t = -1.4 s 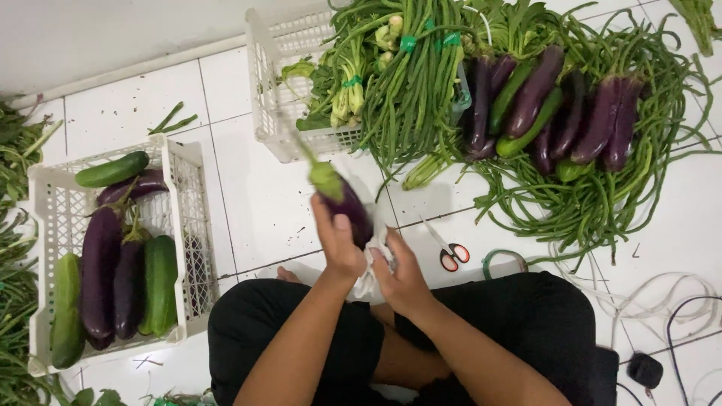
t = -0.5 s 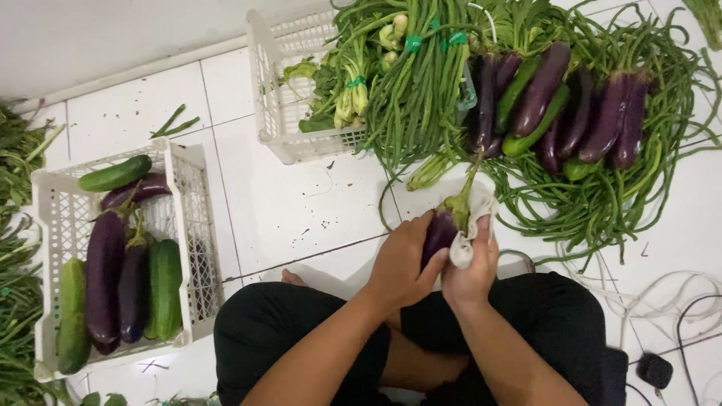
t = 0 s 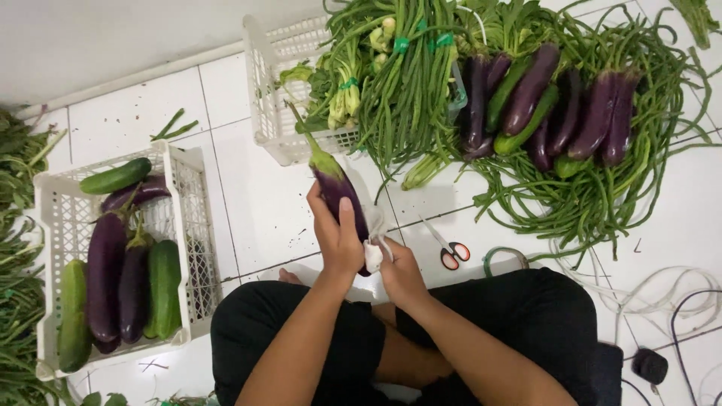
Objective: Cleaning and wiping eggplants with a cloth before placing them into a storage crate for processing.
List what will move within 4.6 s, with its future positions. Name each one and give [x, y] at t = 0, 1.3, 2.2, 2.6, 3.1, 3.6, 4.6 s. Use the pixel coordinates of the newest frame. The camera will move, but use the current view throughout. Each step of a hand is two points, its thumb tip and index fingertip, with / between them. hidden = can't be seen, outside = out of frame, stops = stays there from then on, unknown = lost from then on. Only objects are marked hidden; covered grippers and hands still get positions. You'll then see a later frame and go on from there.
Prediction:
long purple eggplant: [343, 205] [405, 226] [347, 214] [394, 215] [353, 204] [406, 218] [426, 236]
white wiping cloth: [375, 242] [423, 231] [387, 260] [418, 216] [377, 225] [425, 223] [455, 225]
left hand: [342, 203]/[329, 180] [413, 236]/[400, 200] [345, 208]/[332, 176] [401, 219]/[389, 185] [343, 211]/[342, 179] [407, 230]/[402, 194] [424, 234]/[428, 201]
right hand: [381, 239]/[363, 260] [428, 235]/[422, 220] [391, 229]/[389, 258] [418, 209]/[420, 193] [379, 248]/[373, 209] [423, 220]/[434, 182] [479, 191]/[494, 153]

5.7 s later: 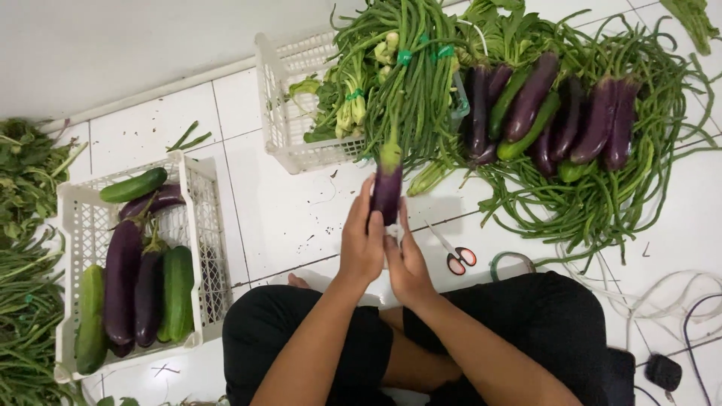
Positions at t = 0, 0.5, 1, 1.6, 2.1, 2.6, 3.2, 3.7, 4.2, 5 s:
long purple eggplant: [387, 197] [436, 221] [324, 196] [363, 192] [407, 222] [341, 196] [400, 206] [358, 204] [395, 209] [410, 220]
white wiping cloth: [394, 233] [463, 217] [366, 235] [381, 270] [445, 199] [364, 236] [403, 232] [391, 252] [408, 242] [440, 218]
left hand: [376, 212]/[370, 174] [434, 239]/[430, 202] [317, 199]/[318, 179] [372, 205]/[358, 181] [407, 218]/[400, 193] [329, 197]/[332, 174] [397, 212]/[399, 196] [343, 202]/[355, 182] [379, 202]/[385, 193] [417, 219]/[416, 201]
right hand: [387, 238]/[401, 201] [486, 188]/[494, 161] [371, 253]/[371, 218] [391, 229]/[376, 226] [452, 204]/[447, 189] [367, 254]/[352, 231] [405, 227]/[423, 187] [410, 232]/[384, 221] [438, 212]/[443, 217] [432, 228]/[446, 202]

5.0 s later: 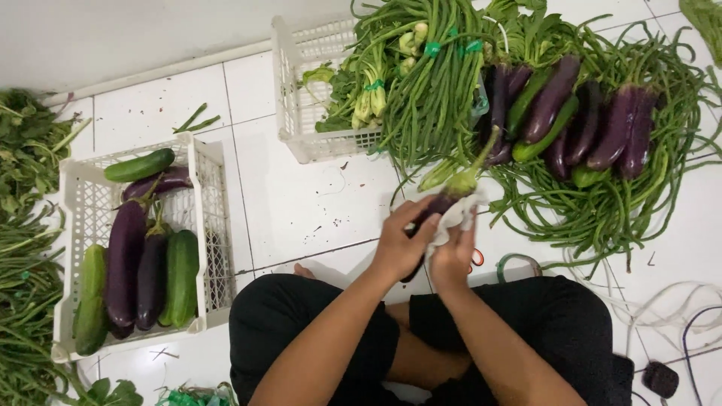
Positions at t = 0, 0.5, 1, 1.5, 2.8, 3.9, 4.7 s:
long purple eggplant: [431, 217] [340, 185] [396, 186] [407, 204] [155, 278] stops
white wiping cloth: [457, 217] [379, 228] [420, 226] [429, 209] [365, 241] [494, 217] [484, 185]
left hand: [438, 216]/[437, 198] [327, 187]/[334, 173] [391, 198]/[372, 170] [411, 224]/[398, 191] [203, 273]/[175, 262] [422, 242]/[416, 225] [435, 263]/[425, 243]
right hand: [448, 226]/[464, 201] [378, 248]/[381, 217] [426, 229]/[408, 216] [423, 210]/[421, 207] [377, 234]/[377, 213] [491, 157]/[486, 168] [520, 133]/[510, 141]

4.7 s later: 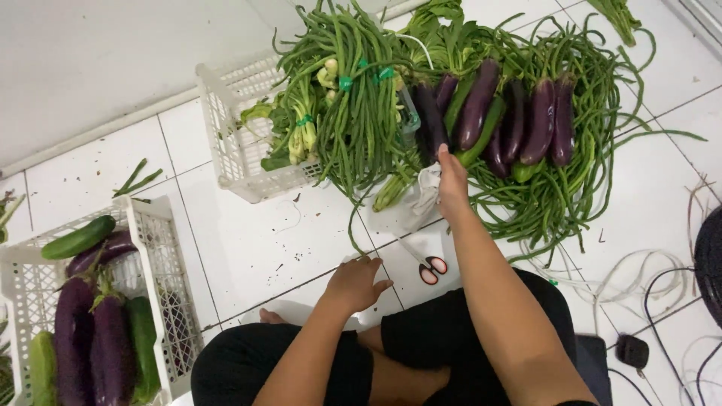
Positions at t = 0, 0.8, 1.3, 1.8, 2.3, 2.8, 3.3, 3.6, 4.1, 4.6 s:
long purple eggplant: [432, 122] [378, 240] [330, 232] [368, 260] [359, 242] [321, 230] [371, 250] [308, 226] [380, 259] [299, 232]
white wiping cloth: [424, 194] [379, 291] [414, 231] [352, 230] [361, 243] [323, 272] [406, 219] [324, 281] [397, 229] [330, 290]
left hand: [388, 280]/[379, 261] [384, 260]/[373, 214] [309, 222]/[315, 201] [349, 246]/[345, 221] [350, 249]/[343, 217] [288, 236]/[296, 211] [354, 247]/[358, 220] [286, 232]/[285, 210] [374, 253]/[371, 237] [289, 226]/[270, 223]
right hand: [443, 141]/[440, 149] [365, 302]/[368, 303] [432, 249]/[453, 218] [361, 247]/[354, 212] [359, 253]/[382, 207] [326, 279]/[318, 246] [399, 245]/[403, 235] [318, 295]/[308, 260] [386, 223]/[379, 217] [326, 289]/[329, 247]

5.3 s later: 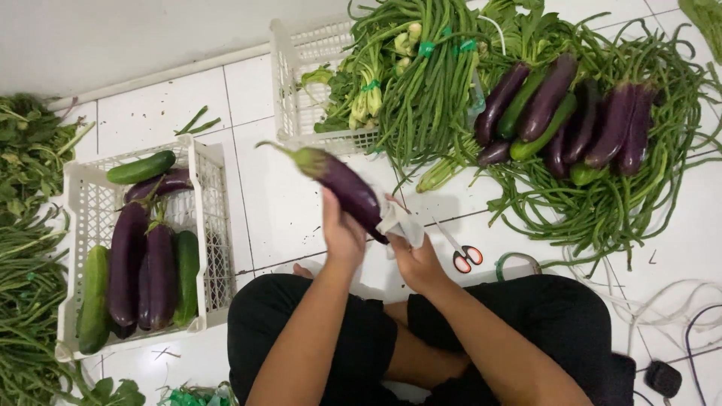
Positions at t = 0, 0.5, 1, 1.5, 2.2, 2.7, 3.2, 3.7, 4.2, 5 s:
long purple eggplant: [350, 194] [336, 205] [352, 217] [371, 209] [433, 222] [368, 195] [387, 193] [419, 223] [364, 194] [376, 200]
white wiping cloth: [400, 223] [394, 218] [394, 233] [394, 263] [464, 202] [390, 217] [416, 207] [454, 199] [399, 217] [408, 222]
left hand: [322, 191]/[339, 167] [325, 188]/[333, 179] [357, 211]/[353, 195] [393, 205]/[366, 179] [441, 238]/[428, 200] [359, 209]/[359, 185] [380, 209]/[392, 185] [419, 229]/[425, 208] [359, 206]/[365, 183] [377, 209]/[370, 186]
right hand: [395, 231]/[378, 211] [411, 228]/[390, 238] [411, 219]/[389, 214] [405, 228]/[403, 219] [458, 207]/[448, 195] [386, 249]/[369, 234] [394, 246]/[383, 240] [440, 227]/[421, 216] [388, 248]/[392, 271] [394, 248]/[387, 267]

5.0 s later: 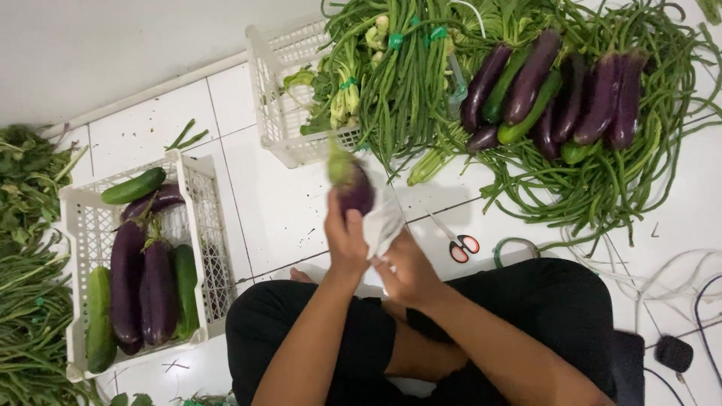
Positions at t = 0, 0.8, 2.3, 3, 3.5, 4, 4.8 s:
long purple eggplant: [355, 198] [353, 202] [398, 221] [347, 204] [424, 231] [351, 208] [342, 207]
white wiping cloth: [384, 219] [388, 216] [419, 194] [396, 229] [465, 204] [374, 259] [367, 262]
left hand: [356, 207]/[350, 184] [356, 210]/[349, 187] [381, 226]/[405, 210] [310, 189]/[342, 175] [420, 227]/[433, 216] [323, 192]/[351, 190] [308, 189]/[336, 186]
right hand: [370, 246]/[365, 266] [376, 241]/[364, 213] [401, 232]/[421, 189] [386, 243]/[380, 221] [453, 209]/[451, 190] [348, 264]/[380, 282] [345, 266]/[359, 282]

